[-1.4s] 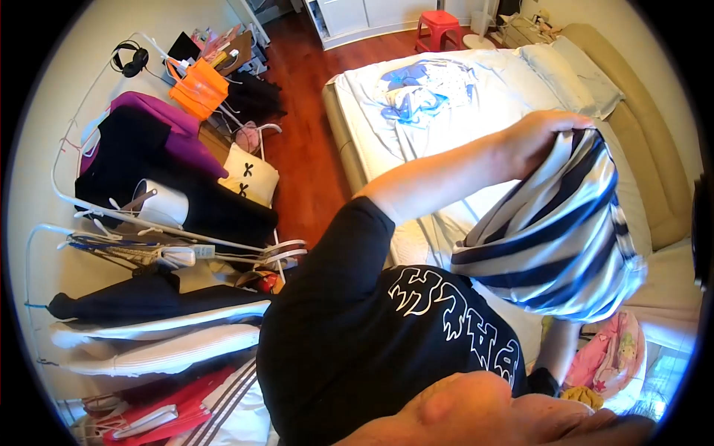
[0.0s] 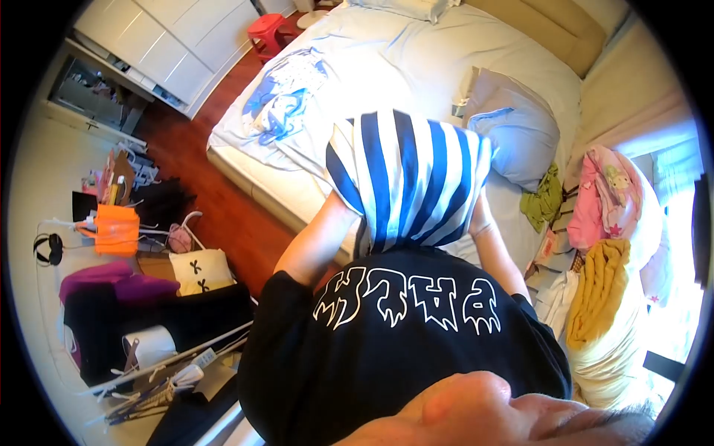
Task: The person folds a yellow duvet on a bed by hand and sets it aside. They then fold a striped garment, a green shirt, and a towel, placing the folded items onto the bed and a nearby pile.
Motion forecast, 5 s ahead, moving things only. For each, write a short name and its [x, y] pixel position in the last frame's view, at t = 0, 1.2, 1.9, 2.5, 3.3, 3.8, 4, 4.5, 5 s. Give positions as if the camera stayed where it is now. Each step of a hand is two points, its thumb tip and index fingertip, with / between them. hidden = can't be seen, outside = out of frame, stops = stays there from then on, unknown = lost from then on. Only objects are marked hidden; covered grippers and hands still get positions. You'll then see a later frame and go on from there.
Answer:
navy and white striped garment: [407, 178] [432, 178] [440, 194] [438, 136] [457, 133] [458, 161] [456, 161] [511, 188] [424, 167]
left hand: [365, 145]/[384, 132] [392, 96]/[404, 97] [411, 164]/[416, 162] [425, 69]/[430, 59] [431, 89]/[442, 61] [426, 134]/[433, 124] [429, 121]/[432, 116] [510, 181]/[492, 70] [431, 122]/[436, 123]
right hand: [482, 169]/[462, 161] [463, 168]/[465, 150] [480, 172]/[474, 170] [516, 141]/[494, 125] [510, 117]/[505, 110] [499, 139]/[495, 135] [497, 156]/[493, 147] [563, 160]/[527, 102] [491, 171]/[461, 167]

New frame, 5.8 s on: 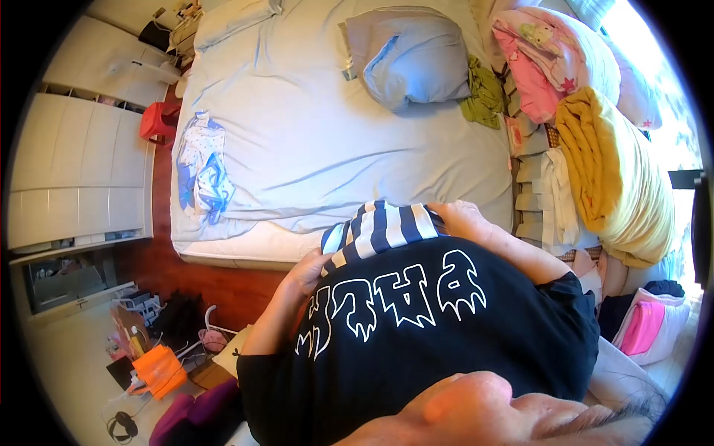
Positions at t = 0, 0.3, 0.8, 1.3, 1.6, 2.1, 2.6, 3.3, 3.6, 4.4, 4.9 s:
navy and white striped garment: [379, 231] [390, 227] [382, 208] [377, 190] [371, 178] [427, 168] stops
green shirt: [483, 95] [483, 95] [483, 95] [483, 95] [483, 95] [483, 95] [487, 76] [509, 51] [407, 100] [299, 148] [278, 205]
left hand: [340, 251]/[349, 248] [355, 255]/[336, 209] [348, 241]/[342, 236] [371, 177]/[372, 170] [366, 150]/[365, 148] [379, 161]/[376, 156] [393, 181]/[391, 181] [412, 111]/[437, 116] [348, 122]/[365, 102] [203, 185]/[202, 174] [189, 187]/[178, 161]
right hand: [433, 233]/[434, 217] [436, 244]/[411, 218] [463, 195]/[420, 203] [410, 212]/[409, 172] [413, 194]/[411, 192] [471, 127]/[469, 124] [471, 116]/[473, 113] [441, 150]/[412, 127] [398, 157]/[374, 161] [413, 83]/[407, 85] [373, 118]/[385, 106]

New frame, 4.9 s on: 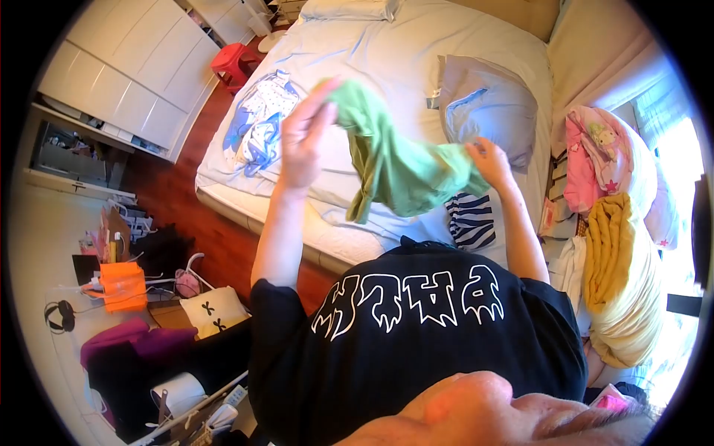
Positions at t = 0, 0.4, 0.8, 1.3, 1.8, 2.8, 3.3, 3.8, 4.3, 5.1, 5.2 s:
green shirt: [399, 165] [386, 175] [390, 139] [402, 137] [412, 141] [422, 176] [408, 193] [420, 181] [417, 182] [398, 179] [403, 182]
left hand: [330, 106]/[337, 78] [380, 103]/[395, 80] [326, 80]/[328, 59] [317, 91]/[319, 67] [363, 112]/[344, 108] [397, 158]/[404, 158] [365, 184]/[367, 170] [395, 195]/[401, 171] [373, 136]/[401, 137] [350, 168]/[373, 162] [371, 186]/[386, 170]
right hand: [466, 145]/[474, 141] [408, 161]/[415, 159] [455, 135]/[450, 126] [493, 111]/[488, 102] [462, 106]/[464, 98] [439, 142]/[429, 137] [434, 171]/[417, 166] [455, 157]/[441, 151] [446, 150]/[448, 132] [458, 126]/[446, 129] [457, 123]/[447, 127]

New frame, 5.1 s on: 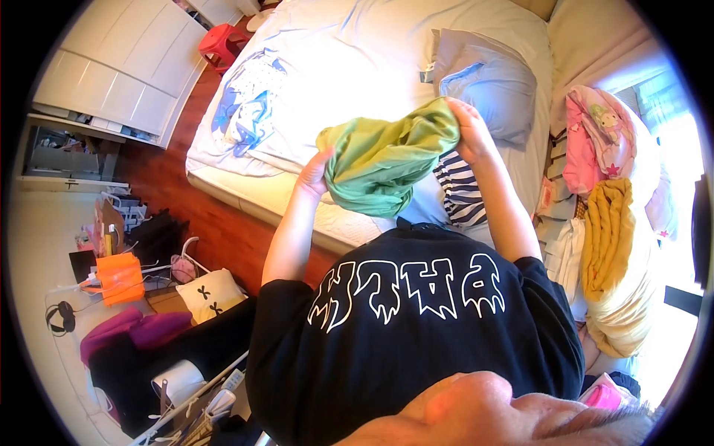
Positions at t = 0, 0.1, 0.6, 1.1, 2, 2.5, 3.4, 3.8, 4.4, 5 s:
green shirt: [385, 156] [391, 158] [376, 163] [373, 168] [394, 106] [416, 109] [413, 151] [403, 130] [354, 136] [380, 120]
left hand: [333, 145]/[359, 138] [356, 164]/[373, 146] [370, 152]/[386, 136] [347, 152]/[359, 139] [389, 168]/[386, 159] [349, 118]/[372, 103] [364, 175]/[348, 159] [321, 124]/[308, 126] [317, 69]/[340, 61] [389, 119]/[381, 70]
right hand: [450, 99]/[437, 102] [448, 95]/[437, 100] [405, 162]/[397, 161] [419, 134]/[412, 131] [411, 36]/[396, 42] [491, 32]/[476, 28] [444, 100]/[444, 96] [475, 100]/[476, 96] [412, 139]/[412, 120] [362, 161]/[368, 158]

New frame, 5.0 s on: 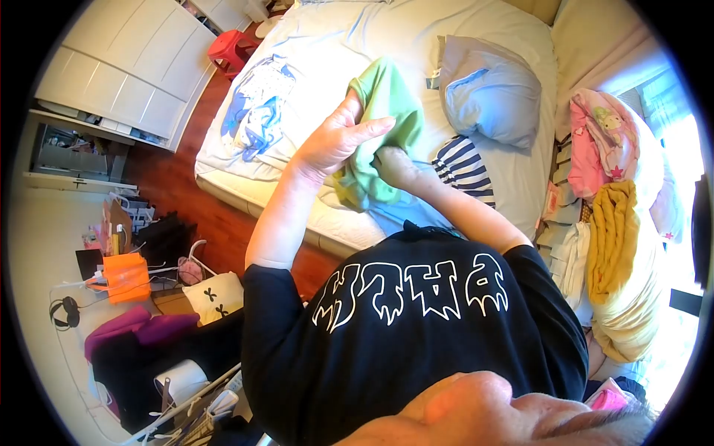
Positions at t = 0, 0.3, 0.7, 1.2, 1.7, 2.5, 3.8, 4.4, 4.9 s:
green shirt: [385, 123] [380, 130] [408, 144] [394, 135] [349, 105] [427, 121] [427, 139] [414, 118] [406, 92]
left hand: [392, 120]/[384, 74] [354, 99]/[361, 76] [388, 111]/[401, 94] [321, 83]/[336, 72] [300, 36]/[317, 30] [351, 153]/[348, 138] [374, 121]/[372, 123] [356, 65]/[378, 67] [364, 44]/[393, 40]
right hand: [368, 164]/[375, 161] [368, 156]/[372, 146] [383, 163]/[378, 149] [451, 134]/[446, 121] [435, 188]/[431, 189] [488, 64]/[485, 51] [469, 84]/[468, 86] [457, 124]/[458, 118] [435, 134]/[429, 127]

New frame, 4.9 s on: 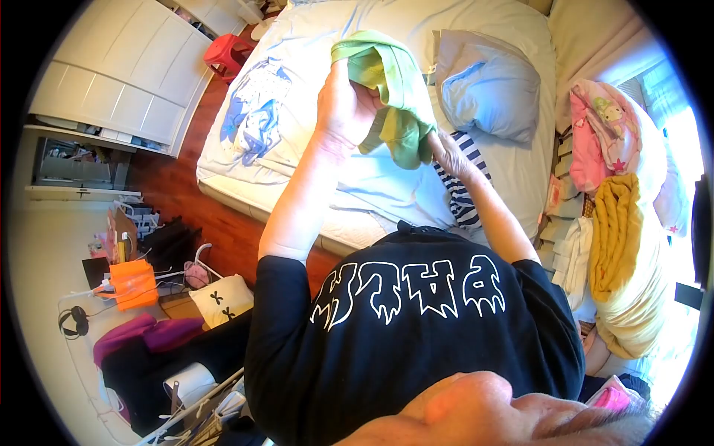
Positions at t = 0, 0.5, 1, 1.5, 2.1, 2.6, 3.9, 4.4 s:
green shirt: [393, 95] [400, 115] [396, 137] [400, 236] [394, 251] [406, 221] [414, 218] [424, 201]
left hand: [342, 51]/[373, 43] [308, 71]/[334, 66] [297, 122]/[313, 117] [398, 215]/[430, 210] [411, 269]/[431, 245] [403, 227]/[413, 197] [386, 202]/[393, 188] [388, 194]/[392, 191]
right hand: [426, 135]/[421, 127] [471, 118]/[469, 103] [490, 125]/[473, 105] [498, 197]/[475, 183] [408, 214]/[385, 196] [477, 231]/[443, 210] [472, 222]/[441, 216] [453, 196]/[465, 201]

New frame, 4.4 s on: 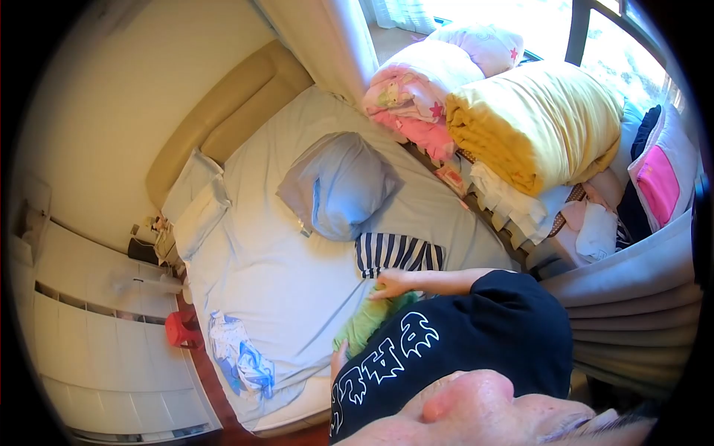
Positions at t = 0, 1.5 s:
green shirt: [366, 319] [372, 356]
left hand: [344, 340]/[348, 333] [367, 361]/[372, 352]
right hand: [371, 300]/[386, 289] [393, 356]/[396, 344]

